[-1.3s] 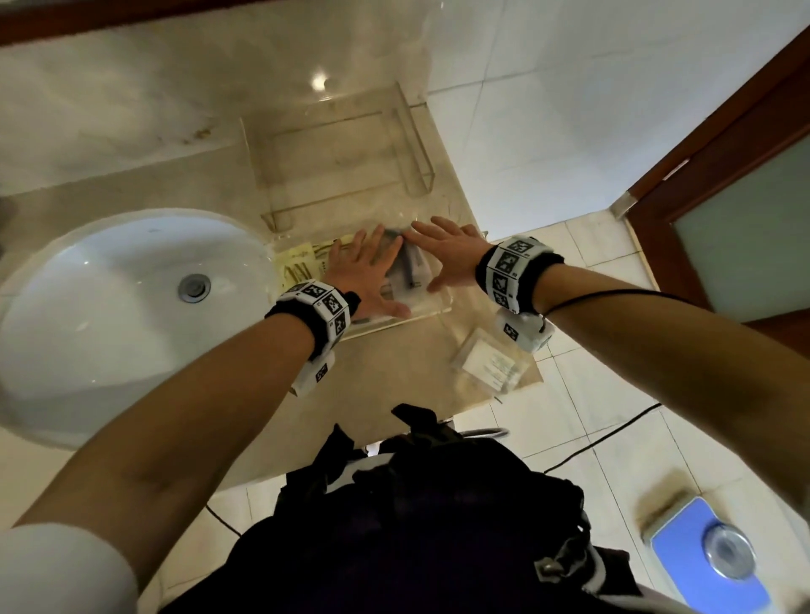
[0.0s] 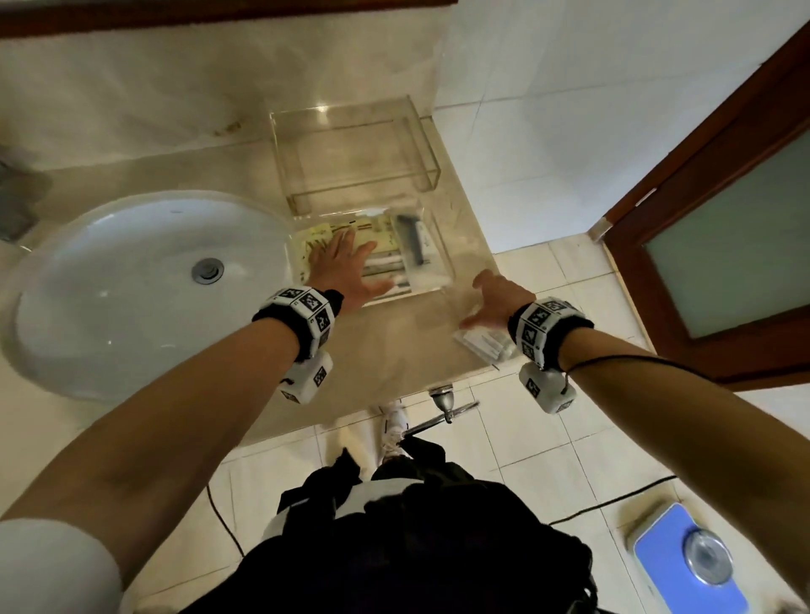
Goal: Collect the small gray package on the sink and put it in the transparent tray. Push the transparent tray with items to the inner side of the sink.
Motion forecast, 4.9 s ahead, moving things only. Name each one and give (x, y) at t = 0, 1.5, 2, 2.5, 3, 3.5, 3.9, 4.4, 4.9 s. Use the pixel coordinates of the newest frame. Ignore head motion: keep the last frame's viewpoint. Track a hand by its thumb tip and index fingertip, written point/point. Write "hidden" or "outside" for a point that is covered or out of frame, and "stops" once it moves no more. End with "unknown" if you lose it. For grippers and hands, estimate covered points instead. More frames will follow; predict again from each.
small gray-white package: (489, 342) (385, 245) (371, 234) (377, 235) (375, 238) (368, 237) (368, 237) (368, 237) (378, 208)
transparent tray with toiletries: (371, 258) (371, 258) (371, 258) (371, 258) (371, 258) (371, 258) (371, 258) (368, 253) (376, 227)
left hand: (394, 281)/(374, 241) (360, 241)/(357, 248) (341, 260)/(344, 213) (362, 250)/(368, 233) (357, 252)/(366, 231) (332, 259)/(321, 227) (305, 263)/(294, 240) (298, 262)/(293, 279) (305, 234)/(303, 248)
right hand: (457, 330)/(475, 288) (395, 224)/(396, 223) (391, 226)/(393, 229) (389, 243)/(380, 220) (391, 240)/(381, 220) (405, 247)/(398, 212) (432, 232)/(419, 205) (432, 225)/(438, 218) (442, 200)/(448, 198)

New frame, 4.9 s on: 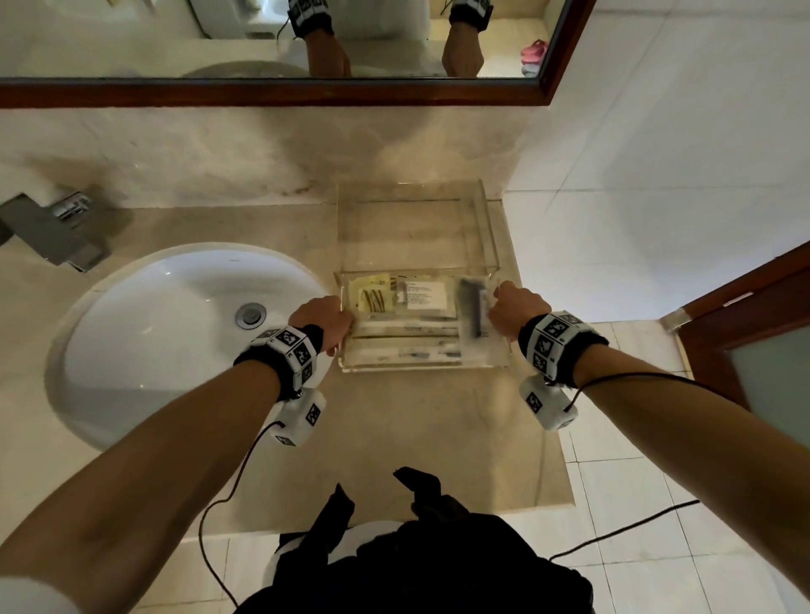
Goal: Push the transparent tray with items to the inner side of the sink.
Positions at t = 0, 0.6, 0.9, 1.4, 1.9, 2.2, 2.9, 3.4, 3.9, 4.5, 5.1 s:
small gray-white package: (425, 295) (421, 269) (422, 256) (421, 256) (421, 255) (421, 253) (420, 250) (420, 246) (418, 239) (417, 216) (416, 214)
transparent tray with toiletries: (418, 322) (416, 296) (416, 282) (415, 285) (415, 281) (414, 279) (413, 273) (413, 267) (413, 261) (411, 234) (412, 230)
left hand: (345, 315)/(339, 328) (344, 286)/(336, 305) (358, 284)/(348, 299) (360, 303)/(358, 285) (377, 330)/(375, 283) (373, 325)/(375, 280) (356, 322)/(407, 294) (379, 312)/(400, 288) (376, 303)/(374, 259) (374, 277)/(369, 257) (372, 275)/(369, 256)
right hand: (495, 301)/(503, 296) (497, 285)/(500, 292) (466, 293)/(487, 284) (466, 332)/(469, 277) (462, 322)/(468, 276) (461, 322)/(470, 277) (471, 327)/(427, 288) (470, 313)/(439, 283) (454, 303)/(463, 252) (456, 278)/(463, 251) (453, 280)/(463, 251)

